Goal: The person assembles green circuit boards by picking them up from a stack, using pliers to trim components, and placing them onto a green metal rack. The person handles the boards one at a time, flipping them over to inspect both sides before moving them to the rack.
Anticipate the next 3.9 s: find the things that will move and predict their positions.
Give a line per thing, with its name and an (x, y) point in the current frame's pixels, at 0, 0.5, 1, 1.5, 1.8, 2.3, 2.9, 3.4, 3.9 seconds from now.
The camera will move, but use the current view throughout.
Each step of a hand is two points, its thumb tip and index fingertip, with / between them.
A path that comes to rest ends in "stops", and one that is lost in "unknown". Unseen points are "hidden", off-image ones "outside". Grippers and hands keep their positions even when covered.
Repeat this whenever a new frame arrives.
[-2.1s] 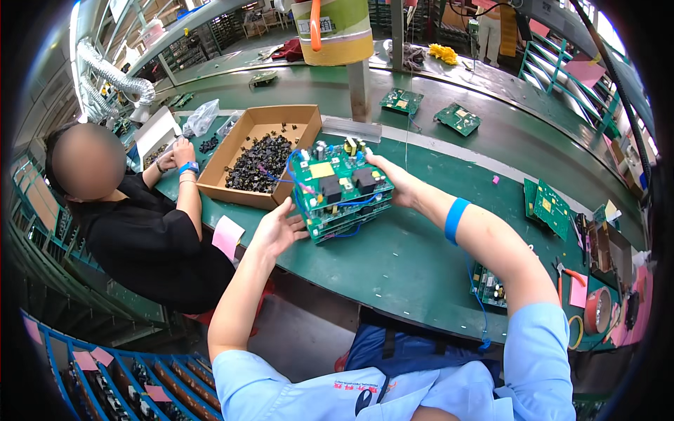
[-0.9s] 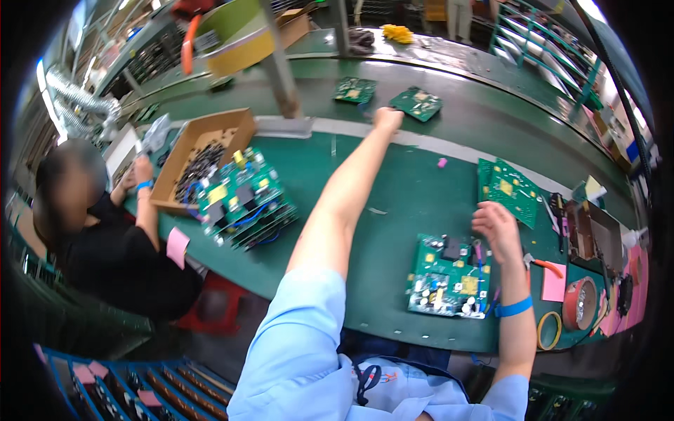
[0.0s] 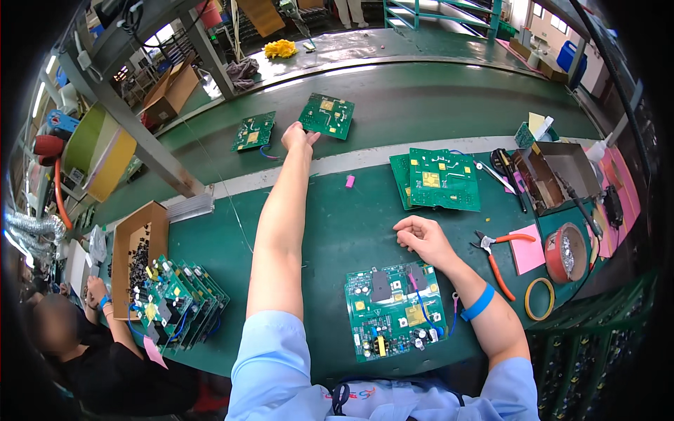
green circuit board with blue wire: (326, 116) (338, 175) (342, 200) (340, 202) (341, 207) (332, 205) (325, 202) (334, 209) (337, 214)
orange-handled cutting pliers: (497, 252) (497, 252) (497, 252) (497, 252) (497, 252) (497, 252) (505, 208) (385, 180) (385, 182)
left hand: (297, 122)/(298, 120) (276, 169)/(288, 167) (272, 184)/(292, 182) (271, 188)/(293, 184) (271, 191)/(303, 183) (260, 190)/(291, 180) (255, 192)/(284, 182) (254, 194)/(289, 182) (260, 195)/(294, 186)
right hand: (400, 233)/(396, 232) (419, 185)/(397, 189) (403, 206)/(390, 212) (401, 218)/(393, 228) (401, 215)/(391, 226) (500, 281)/(506, 230) (516, 228)/(524, 201) (428, 187)/(414, 150) (426, 191)/(414, 159)

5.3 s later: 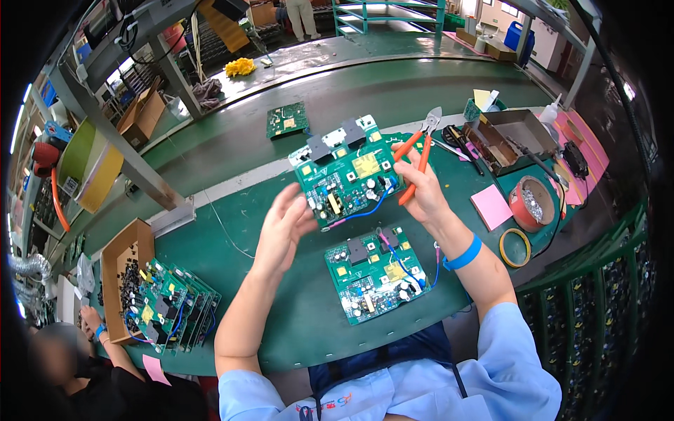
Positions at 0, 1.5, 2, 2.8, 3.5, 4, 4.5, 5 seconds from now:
green circuit board with blue wire: (345, 173) (314, 229) stops
green circuit board with blue wire: (288, 120) (288, 120) (309, 104) (297, 190) (297, 195) (284, 202) stops
orange-handled cutting pliers: (420, 145) (432, 165) (425, 166) (400, 170) (433, 187) (381, 190) (341, 205) (394, 176)
left hand: (303, 201)/(306, 185) (297, 127)/(296, 132) (278, 118)/(280, 118) (262, 183)/(270, 172) (268, 185)/(275, 174) (266, 183)/(275, 177) (269, 183)/(271, 172) (267, 183)/(268, 173)
right hand: (397, 166)/(394, 145) (415, 185)/(419, 167) (411, 190)/(414, 171) (408, 187)/(411, 155) (444, 208)/(448, 176) (410, 197)/(401, 164) (377, 202)/(363, 176) (398, 199)/(397, 175)

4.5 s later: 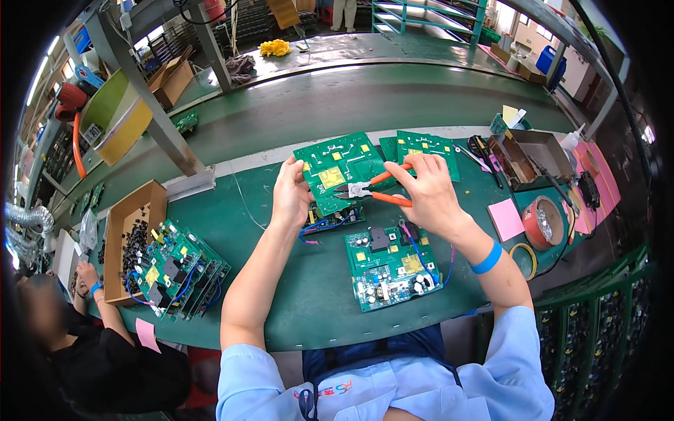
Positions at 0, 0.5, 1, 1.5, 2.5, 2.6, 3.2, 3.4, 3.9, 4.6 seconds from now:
green circuit board with blue wire: (339, 172) (341, 172) (341, 165) (339, 138) (373, 180) (373, 179) (371, 177) (371, 178) (372, 178) (314, 190)
orange-handled cutting pliers: (374, 189) (426, 171) (467, 209) (476, 203) stops
left hand: (299, 161)/(300, 151) (297, 160)/(298, 152) (292, 160)/(299, 152) (323, 178)/(328, 162) (336, 174)/(345, 168) (335, 174)/(345, 167) (336, 175)/(345, 168) (334, 175)/(344, 168) (335, 178)/(345, 171) (274, 206)/(284, 192)
right hand: (403, 195)/(394, 167) (422, 196)/(424, 172) (465, 224)/(472, 194) (378, 167)/(365, 162) (419, 150)/(402, 153) (418, 150)/(401, 154) (413, 159)/(401, 163) (410, 158)/(400, 165) (408, 160)/(398, 165) (357, 187)/(348, 184)

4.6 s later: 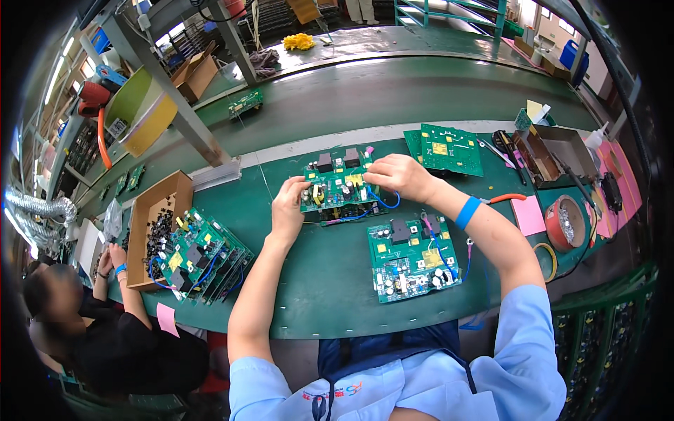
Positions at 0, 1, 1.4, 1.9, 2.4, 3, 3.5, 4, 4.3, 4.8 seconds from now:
green circuit board with blue wire: (337, 181) (343, 186) (347, 184) (352, 184) (354, 188) (350, 178) (333, 176) (347, 185) stops
left hand: (298, 197)/(308, 183) (312, 197)/(315, 189) (315, 196)/(318, 188) (319, 196)/(324, 189) (321, 198)/(326, 189) (314, 196)/(325, 193) (302, 190)/(308, 190) (311, 187)/(303, 186) (304, 126)/(297, 126) (271, 103)/(267, 101)
right hand: (380, 179)/(371, 176) (471, 163)/(480, 154) (473, 160)/(482, 144) (395, 174)/(376, 167) (390, 177)/(378, 170) (405, 169)/(385, 146) (443, 180)/(447, 175) (454, 178)/(457, 172) (450, 182)/(456, 157) (446, 197)/(452, 165)

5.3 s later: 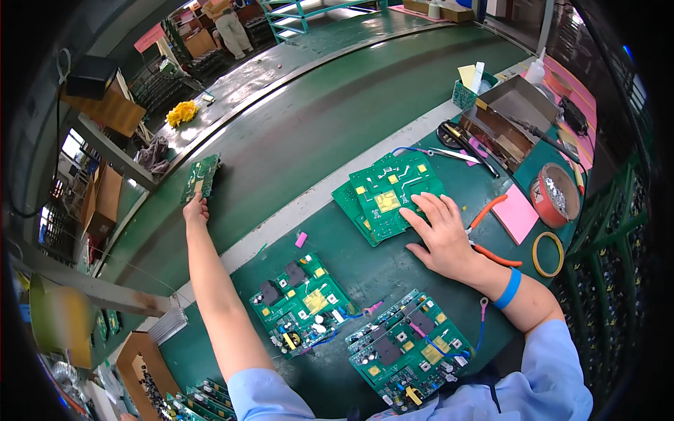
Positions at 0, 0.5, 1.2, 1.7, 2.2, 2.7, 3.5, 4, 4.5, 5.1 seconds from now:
green circuit board with blue wire: (200, 179) (224, 192) (335, 394) (339, 308) (339, 306) (323, 328) (300, 337) (298, 342) (299, 355) (305, 339)
orange-handled cutting pliers: (482, 234) (482, 234) (482, 234) (482, 234) (482, 234) (482, 234) (442, 243) (371, 311) (452, 229) (468, 265)
left hand: (197, 190)/(199, 196) (187, 200)/(192, 193) (282, 315)/(280, 280) (319, 331)/(317, 304) (309, 318)/(315, 298) (296, 317)/(306, 302) (291, 313)/(301, 299) (295, 314)/(300, 296) (285, 315)/(294, 296) (292, 318)/(297, 301)
right hand: (414, 248)/(406, 212) (404, 246)/(400, 213) (405, 243)/(385, 212) (401, 250)/(378, 241) (397, 259)/(377, 255) (479, 249)/(469, 198) (473, 247)/(467, 219) (414, 274)/(395, 261) (420, 227)/(407, 205) (472, 263)/(465, 225)

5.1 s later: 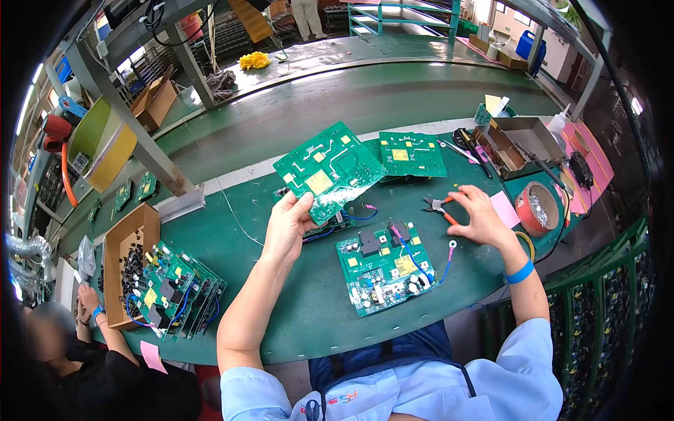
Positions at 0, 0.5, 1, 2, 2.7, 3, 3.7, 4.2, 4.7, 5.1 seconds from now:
green circuit board with blue wire: (329, 172) (330, 170) (366, 195) (356, 201) (360, 233) (362, 237) (321, 176) (333, 181) (338, 185) (342, 188)
orange-handled cutting pliers: (447, 207) (470, 201) stops
soldering iron with dark handle: (542, 167) (542, 167) (542, 167) (542, 167) (542, 167) (542, 167) (541, 168) (537, 167) (443, 209) (436, 215)
left hand: (310, 194)/(318, 187) (308, 195)/(316, 187) (315, 204)/(329, 191) (298, 185)/(306, 173) (336, 215)/(337, 198) (325, 206)/(340, 201) (295, 188)/(299, 173) (302, 192)/(307, 178) (307, 195)/(314, 182) (312, 199)/(320, 184)
right hand: (452, 228)/(454, 194) (407, 168)/(397, 166) (402, 164)/(386, 169) (392, 174)/(375, 178) (373, 190)/(357, 194) (397, 174)/(381, 174) (556, 168)/(549, 166) (536, 160)/(532, 151) (419, 206)/(417, 200) (406, 211)/(405, 202)

